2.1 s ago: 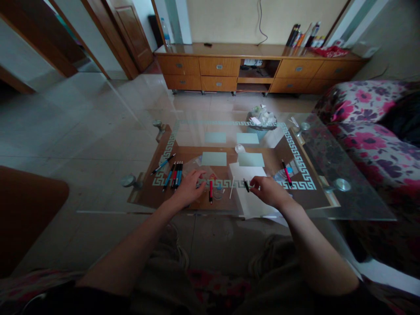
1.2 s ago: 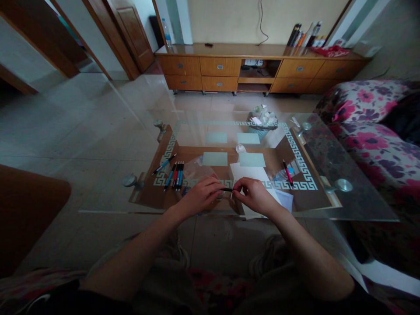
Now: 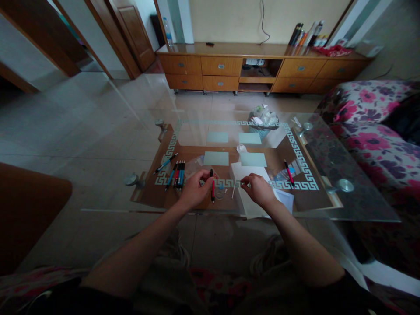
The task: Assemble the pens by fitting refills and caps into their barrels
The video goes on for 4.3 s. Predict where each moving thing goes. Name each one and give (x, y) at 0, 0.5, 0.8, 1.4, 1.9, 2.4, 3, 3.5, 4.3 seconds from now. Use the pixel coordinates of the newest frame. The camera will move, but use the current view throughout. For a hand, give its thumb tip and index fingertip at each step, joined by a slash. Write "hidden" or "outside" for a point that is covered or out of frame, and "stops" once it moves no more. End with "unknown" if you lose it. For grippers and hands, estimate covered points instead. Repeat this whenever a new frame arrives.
black pen grip section: (211, 174) (222, 184) (223, 186) (224, 186) (217, 184) stops
left hand: (213, 178)/(214, 176) (222, 189)/(224, 185) (222, 191)/(225, 186) (223, 191)/(226, 187) (221, 189)/(222, 186) stops
right hand: (243, 185)/(242, 184) (234, 179)/(235, 180) (233, 181)/(233, 181) (231, 184)/(228, 183) (239, 186)/(237, 184) (240, 188)/(237, 188) (241, 187)/(240, 188) (241, 188)/(242, 190) (244, 192)/(244, 192)

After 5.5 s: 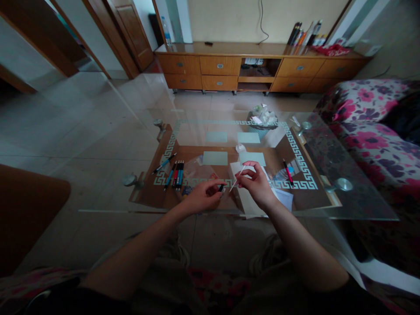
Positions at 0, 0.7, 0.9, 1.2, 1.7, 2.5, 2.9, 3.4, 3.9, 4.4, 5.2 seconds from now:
black pen grip section: (220, 188) (223, 190) (223, 190) (223, 189) (223, 188) (222, 189) (214, 194) (205, 180) (206, 184) hidden hidden
white pen refill: (234, 183) (232, 180) (232, 180) (230, 181) (229, 182) (228, 181) (221, 176) (204, 163) (210, 170) (220, 188) (220, 191)
left hand: (222, 194)/(227, 185) (224, 197)/(228, 188) (224, 196)/(229, 187) (224, 196)/(230, 186) (223, 194)/(228, 187) (224, 195)/(228, 189) (220, 184)/(221, 184) (207, 171)/(207, 172) (211, 175)/(212, 179) (216, 191)/(216, 193) (215, 193)/(217, 196)
right hand: (239, 175)/(245, 166) (238, 174)/(244, 167) (236, 176)/(238, 172) (233, 179)/(235, 174) (233, 180)/(235, 178) (230, 180)/(232, 175) (229, 179)/(229, 171) (230, 194)/(222, 191) (231, 192)/(228, 195) (229, 190)/(227, 191) (234, 183)/(229, 182)

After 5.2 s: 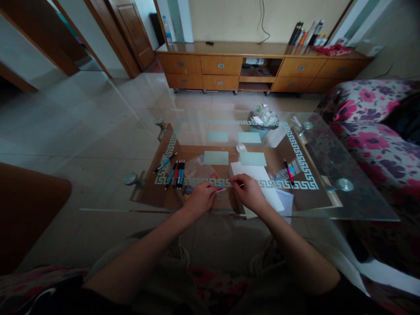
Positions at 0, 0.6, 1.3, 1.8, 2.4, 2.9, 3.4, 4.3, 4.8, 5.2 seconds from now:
black pen grip section: hidden hidden hidden hidden (218, 195) (211, 190) (204, 186) (206, 184) (216, 181) (217, 182)
red pen barrel: hidden (222, 186) (225, 185) (228, 179) (229, 178) (233, 176) (233, 178) (231, 184) (228, 187) (225, 188)
white pen refill: (221, 191) (223, 194) (226, 190) (226, 182) (224, 179) (216, 171) (221, 178) (219, 184) hidden hidden
left hand: (216, 193)/(218, 196) (218, 195)/(222, 197) (221, 193)/(226, 193) (222, 188)/(226, 187) (223, 186)/(227, 186) (215, 177)/(218, 177) (215, 183)/(219, 181) (218, 186)/(219, 180) (216, 179)/(209, 176) (214, 177)/(211, 176)
right hand: (235, 183)/(230, 182) (234, 184)/(231, 183) (234, 184)/(229, 183) (233, 179)/(230, 174) (228, 182)/(225, 180) (236, 179)/(233, 175) (233, 182)/(229, 178) (232, 187)/(225, 183) (228, 189)/(223, 185) (224, 191)/(221, 188)

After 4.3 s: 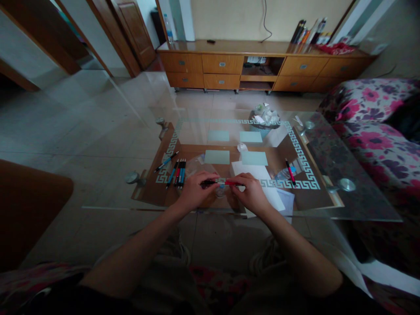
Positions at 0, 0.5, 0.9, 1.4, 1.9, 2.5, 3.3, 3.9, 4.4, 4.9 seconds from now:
black pen grip section: (207, 183) (217, 180) stops
red pen barrel: (232, 183) (229, 186) (226, 187) (224, 187) stops
left hand: (219, 185)/(220, 179) (217, 177)/(210, 175) (216, 176)/(213, 175) (214, 174)/(216, 173) (214, 174)/(217, 172) (215, 175)/(218, 173) (216, 176)/(218, 173) stops
right hand: (234, 186)/(226, 182) (229, 188)/(224, 184) (225, 190)/(222, 187) (222, 190)/(219, 188) (221, 192)/(224, 190) (224, 186)/(223, 195) (224, 186)/(223, 194) (223, 186)/(223, 194) (221, 189)/(222, 189) (223, 188)/(221, 195)

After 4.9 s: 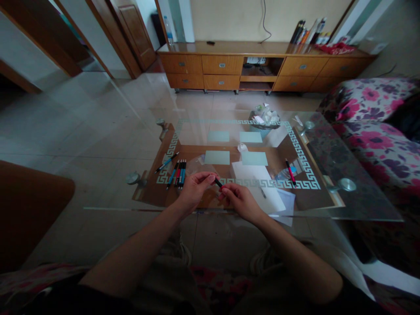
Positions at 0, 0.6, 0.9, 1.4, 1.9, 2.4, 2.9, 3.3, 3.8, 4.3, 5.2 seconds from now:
black pen grip section: (218, 182) (212, 173) (214, 174) (215, 173) (209, 174) (220, 190) (233, 188) (298, 158) (293, 166) (292, 165) (296, 164)
red pen barrel: (223, 189) (217, 191) (216, 193) (217, 192) (218, 189) (238, 190) (243, 198) (301, 169) (297, 176) (296, 176) hidden
left hand: (215, 177)/(217, 176) (214, 175)/(218, 173) (215, 176)/(220, 175) (217, 178)/(221, 177) (213, 175)/(214, 174) (225, 189)/(221, 194) (233, 189)/(231, 193) (225, 195)/(225, 196) (223, 197)/(224, 200) (223, 197)/(224, 199) (163, 170)/(163, 165)
right hand: (223, 189)/(221, 195) (214, 215)/(216, 205) (214, 221)/(218, 208) (214, 218)/(219, 216) (219, 213)/(220, 207) (244, 193)/(242, 192) (249, 198)/(248, 200) (303, 174)/(305, 175) (300, 178)/(300, 179) (301, 178)/(299, 176) (292, 172)/(291, 170)

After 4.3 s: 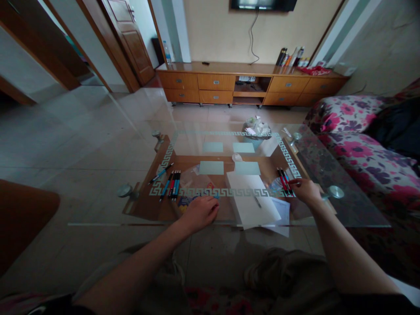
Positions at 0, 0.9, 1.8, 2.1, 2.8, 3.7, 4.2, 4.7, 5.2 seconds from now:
blue pen with black grip: (161, 173) (162, 174) (236, 195) (232, 200) (232, 202) (231, 201) (230, 201) stops
left hand: (217, 208)/(218, 210) (157, 181)/(157, 177) (221, 202)/(230, 195) (220, 205)/(229, 198) (219, 207)/(225, 199) (218, 205)/(226, 197) (219, 205)/(224, 198) (218, 205)/(222, 202) (214, 204)/(220, 200)
right hand: (292, 186)/(290, 185) (282, 180)/(282, 179) (245, 197)/(243, 188) (243, 197)/(239, 202) (243, 193)/(244, 211) (244, 196)/(242, 209) (241, 203)/(238, 200) (240, 199)/(237, 199) (239, 200)/(239, 205)

